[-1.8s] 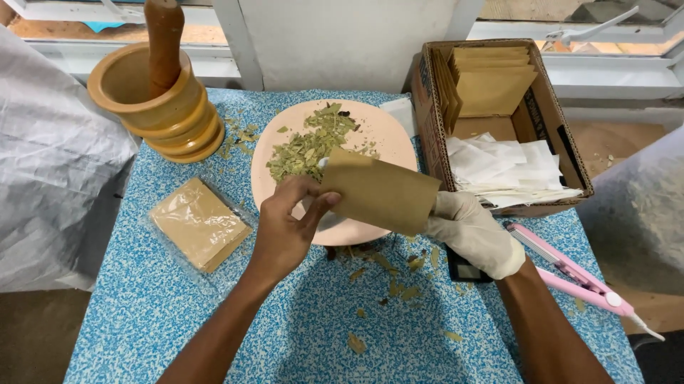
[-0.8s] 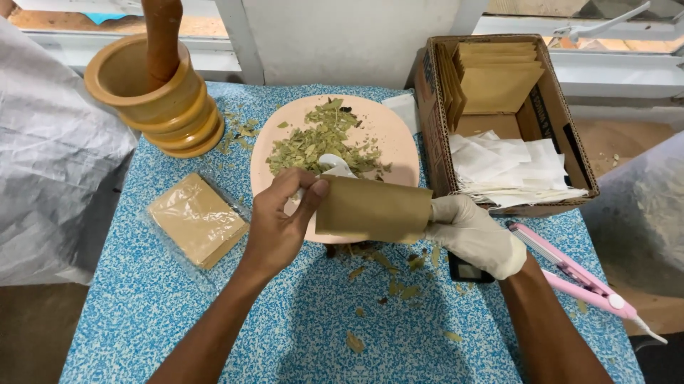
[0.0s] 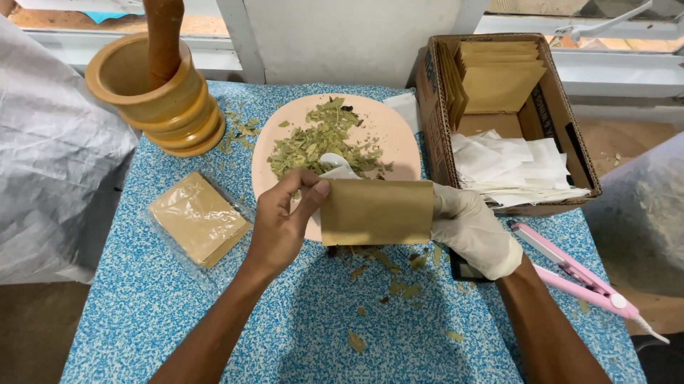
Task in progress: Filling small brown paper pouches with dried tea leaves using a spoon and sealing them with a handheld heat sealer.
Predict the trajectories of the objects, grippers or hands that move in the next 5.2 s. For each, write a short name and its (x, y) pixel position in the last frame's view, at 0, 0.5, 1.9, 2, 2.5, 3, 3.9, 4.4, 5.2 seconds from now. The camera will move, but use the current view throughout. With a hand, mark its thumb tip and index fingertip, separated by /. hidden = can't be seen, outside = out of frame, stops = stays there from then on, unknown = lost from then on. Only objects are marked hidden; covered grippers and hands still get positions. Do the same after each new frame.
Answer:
brown paper pouch: (376, 211) (379, 209) (368, 243) (367, 243) (354, 228) (363, 249) (341, 213) stops
filled white tea bag: (339, 174) (339, 173) (388, 197) (386, 199) (373, 190) (386, 207) (395, 198) (392, 202) (388, 201)
left hand: (324, 182)/(330, 193) (325, 184)/(328, 195) (397, 306)/(391, 204) (396, 306)/(390, 205) (387, 275)/(373, 199) (392, 297)/(393, 218) (384, 249)/(347, 182) (381, 245)/(342, 177) (382, 250)/(352, 181)
right hand: (398, 227)/(391, 210) (396, 221)/(390, 201) (364, 257)/(357, 232) (360, 256)/(352, 230) (386, 228)/(380, 217) (387, 210)/(382, 195) (393, 204)/(407, 193) (389, 209)/(403, 203) (386, 204)/(398, 194)

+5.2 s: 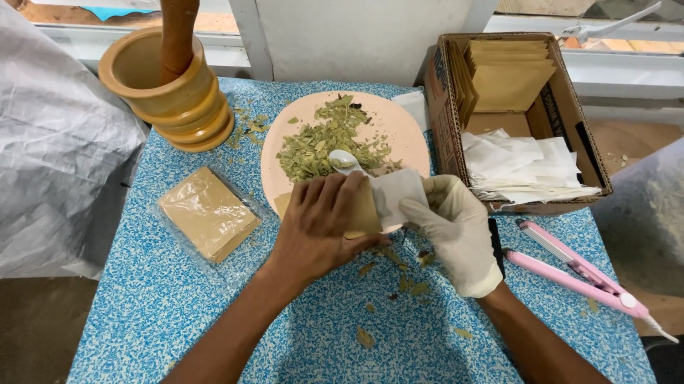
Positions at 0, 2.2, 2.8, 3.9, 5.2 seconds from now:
brown paper pouch: (351, 210) (375, 246) (373, 247) (385, 248) (387, 259)
left hand: (391, 246)/(362, 177) (402, 301)/(400, 215) (403, 302)/(399, 221) (404, 297)/(401, 217) (407, 309)/(406, 228)
right hand: (395, 200)/(407, 191) (406, 262)/(408, 270) (405, 266)/(407, 273) (408, 275)/(405, 221) (397, 286)/(385, 213)

